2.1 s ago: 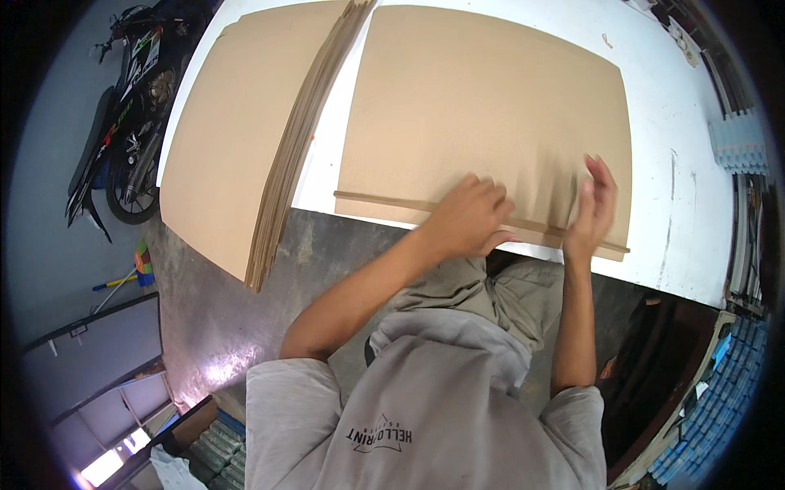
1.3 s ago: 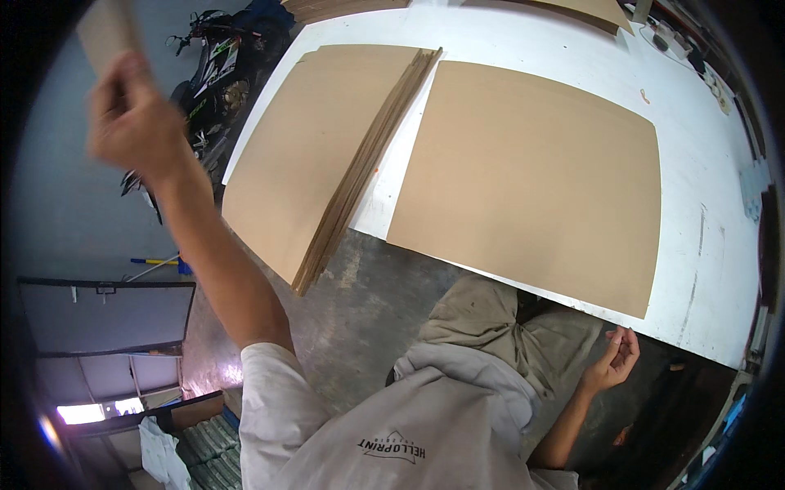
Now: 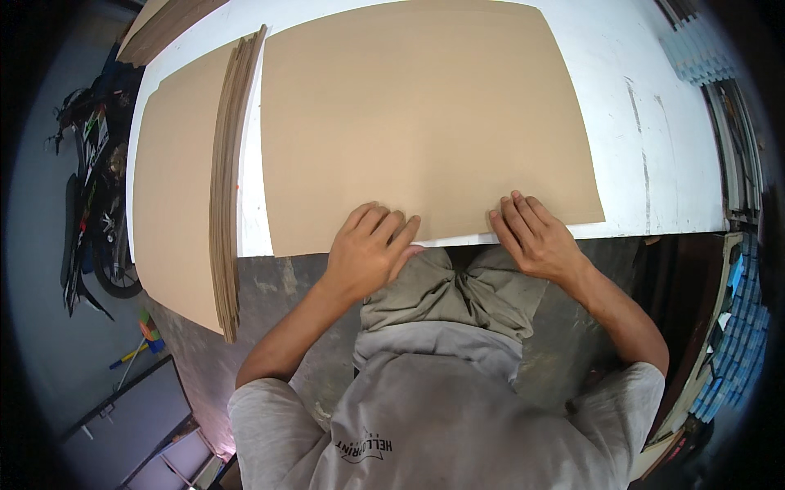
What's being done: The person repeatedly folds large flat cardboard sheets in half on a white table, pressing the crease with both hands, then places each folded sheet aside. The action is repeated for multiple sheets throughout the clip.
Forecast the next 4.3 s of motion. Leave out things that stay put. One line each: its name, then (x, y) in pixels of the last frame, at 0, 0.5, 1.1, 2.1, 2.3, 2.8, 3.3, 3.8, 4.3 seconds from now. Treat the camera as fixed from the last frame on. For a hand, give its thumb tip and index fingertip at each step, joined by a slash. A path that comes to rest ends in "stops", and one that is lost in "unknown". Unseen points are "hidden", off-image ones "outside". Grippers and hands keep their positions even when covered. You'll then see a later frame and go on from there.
brown cardboard sheet: (423, 122) (422, 123) (420, 126) (415, 115) (428, 116) (426, 112) (399, 113) (400, 117) (393, 120)
left hand: (411, 249)/(413, 222) (414, 247)/(412, 234) (419, 217)/(400, 169) (357, 182)/(335, 147) (352, 185)/(331, 148) (353, 180)/(331, 144) (322, 190)/(300, 159) (347, 172)/(315, 143) (349, 164)/(325, 135)
right hand: (512, 234)/(500, 210) (503, 240)/(500, 226) (493, 216)/(490, 182) (493, 183)/(513, 143) (518, 165)/(538, 144) (556, 143)/(561, 131) (384, 180)/(392, 142) (371, 171)/(386, 141) (360, 171)/(379, 136)

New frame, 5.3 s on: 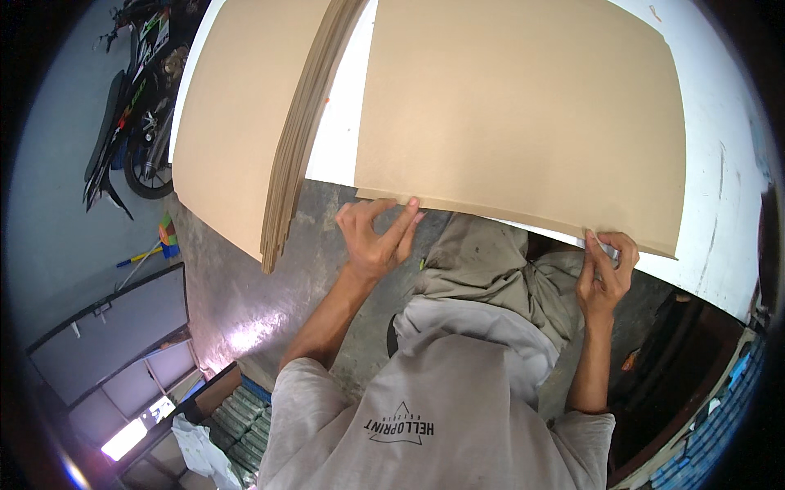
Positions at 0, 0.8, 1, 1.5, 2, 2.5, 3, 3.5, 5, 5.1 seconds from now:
brown cardboard sheet: (525, 104) (535, 81) (533, 80) (511, 90) (508, 101) (513, 99) (527, 84) stops
left hand: (412, 216)/(416, 200) (447, 173)/(443, 171) (449, 178)/(444, 176) (446, 174)/(437, 169) (444, 172)/(439, 164) (444, 164)/(412, 120) (431, 135)/(409, 96) (500, 114)/(473, 79) (421, 158)/(409, 140) (421, 157)/(409, 138)
right hand: (589, 250)/(589, 232) (585, 196)/(588, 185) (484, 188)/(487, 179) (473, 182)/(479, 172) (477, 188)/(479, 170) (473, 168)/(502, 150) (464, 166)/(496, 143) (533, 128)/(553, 116) (529, 119)/(546, 111) (527, 119)/(544, 112)

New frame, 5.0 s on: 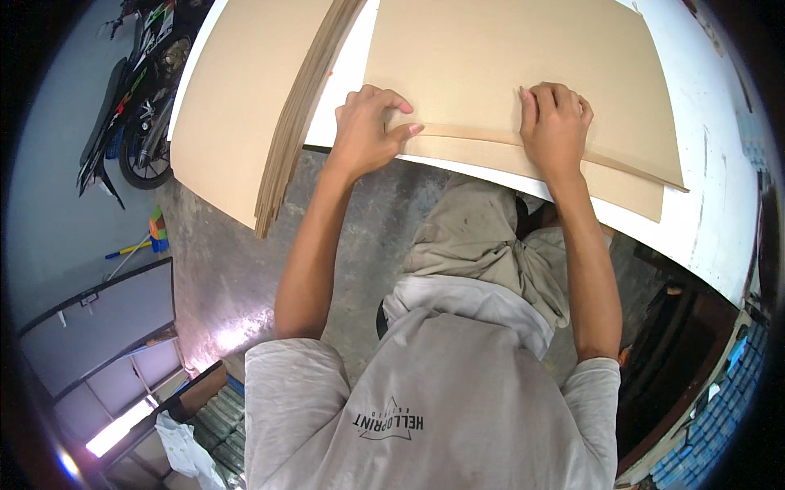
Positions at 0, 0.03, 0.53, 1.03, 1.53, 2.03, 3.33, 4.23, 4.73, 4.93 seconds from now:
brown cardboard sheet: (521, 64) (521, 63) (532, 38) (589, 56) outside (106, 44) (243, 50) stops
brown cardboard sheet: (485, 156) (485, 156) (485, 156) (485, 156) (485, 156) (485, 156) (538, 82) (541, 99) (539, 95) (542, 93)
left hand: (416, 128)/(405, 112) (417, 127)/(405, 111) (407, 88)/(397, 85) unknown
right hand: (518, 94)/(534, 89) (516, 94)/(532, 90) (540, 109)/(548, 108) unknown

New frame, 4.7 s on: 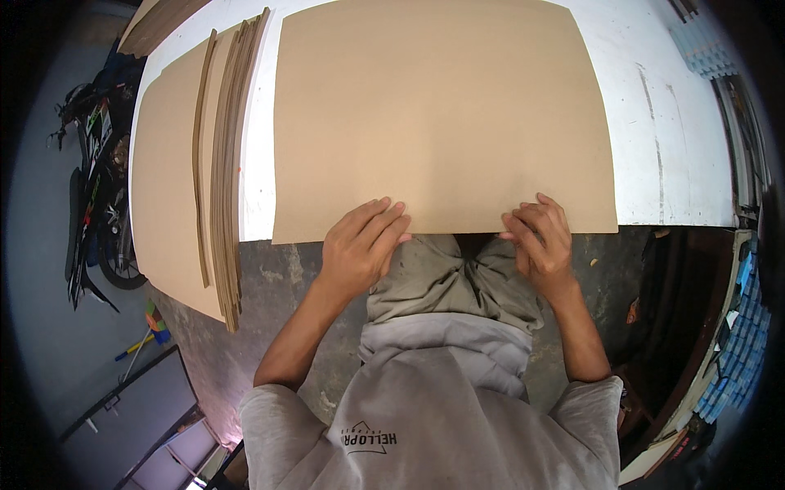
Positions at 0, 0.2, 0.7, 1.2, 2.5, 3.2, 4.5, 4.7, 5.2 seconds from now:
brown cardboard sheet: (439, 116) (440, 114) (439, 112) (438, 122) (452, 113) (472, 102) (459, 104) (459, 103) (445, 108)
left hand: (405, 235)/(405, 219) (404, 230)/(401, 216) (401, 227)/(405, 219) (403, 227)/(406, 227) (462, 147)/(437, 104) (465, 159)/(449, 118) (456, 221)/(462, 200) (458, 216)/(460, 201) (473, 203)/(465, 192)
right hand: (506, 232)/(507, 218) (514, 227)/(510, 216) (516, 226)/(510, 214) (515, 226)/(511, 219) (491, 202)/(501, 147) (504, 166)/(516, 129) (602, 211)/(615, 199) (561, 204)/(562, 190) (521, 201)/(532, 197)

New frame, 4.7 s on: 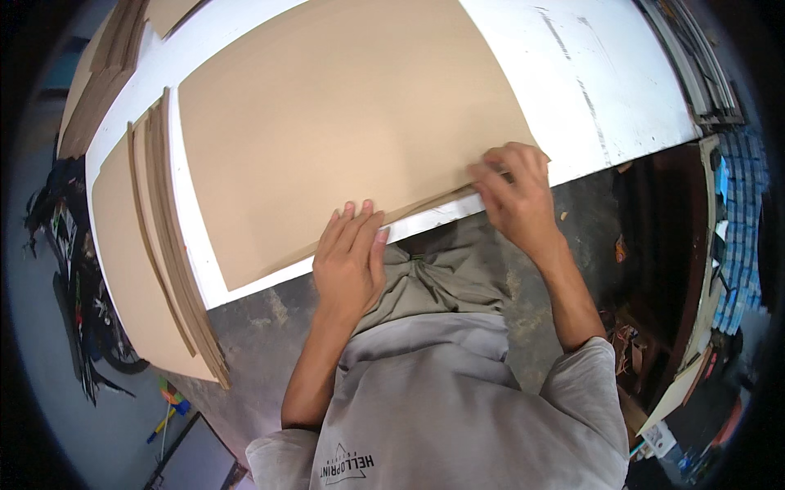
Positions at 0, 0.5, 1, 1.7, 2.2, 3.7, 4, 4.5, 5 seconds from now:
brown cardboard sheet: (350, 122) (340, 131) (341, 126) (320, 128) (314, 132) (340, 120) (323, 103) (47, 289) (120, 278)
brown cardboard sheet: hidden hidden (399, 217) (399, 217) (399, 217) (399, 217) (399, 217) (337, 110) (336, 110)
left hand: (381, 232)/(379, 216) (390, 216)/(378, 208) (386, 206)/(359, 160) (375, 193)/(364, 164) (297, 206)/(280, 192) (279, 218)/(261, 194) (315, 204)/(308, 201) unknown
right hand: (486, 184)/(480, 171) (442, 195)/(452, 188) (437, 181)/(457, 132) (383, 149)/(392, 99) (376, 146)/(392, 99) (493, 85)/(493, 65) (449, 195)/(447, 176) (444, 194)/(425, 185) (447, 193)/(431, 184)

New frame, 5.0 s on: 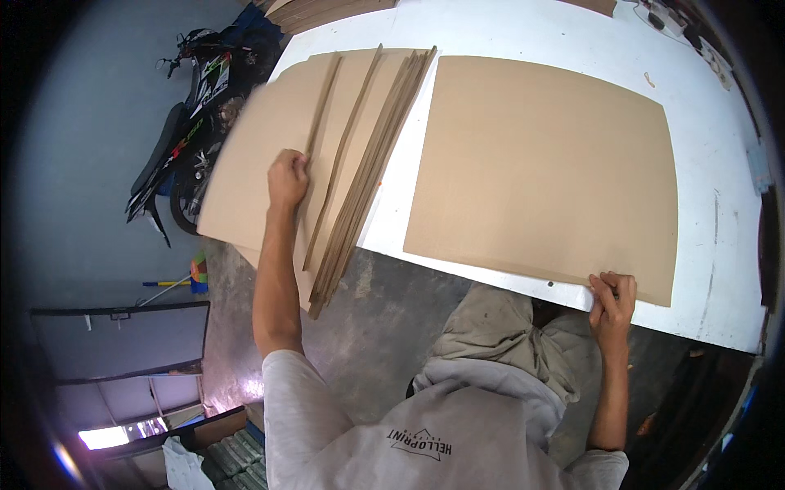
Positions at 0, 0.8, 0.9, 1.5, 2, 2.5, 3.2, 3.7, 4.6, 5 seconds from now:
brown cardboard sheet: (334, 129) (366, 104) hidden hidden hidden hidden hidden hidden hidden hidden
brown cardboard sheet: (264, 153) (293, 150) (295, 155) (312, 170) stops
brown cardboard sheet: (546, 171) (547, 186) (546, 186) (549, 194) (580, 197) (609, 60) (611, 75) (558, 181) (554, 164) (555, 178)
left hand: (301, 154)/(299, 154) (326, 173)/(324, 175) (339, 169)/(336, 173) (431, 283)/(436, 260) (344, 131)/(340, 129) outside (302, 11)/(312, 1) (427, 271)/(437, 227) (538, 250)/(533, 249) (504, 265)/(507, 259)
right hand: (597, 292)/(595, 278) (583, 316)/(580, 301) (582, 315)/(580, 301) (592, 335)/(595, 314) unknown

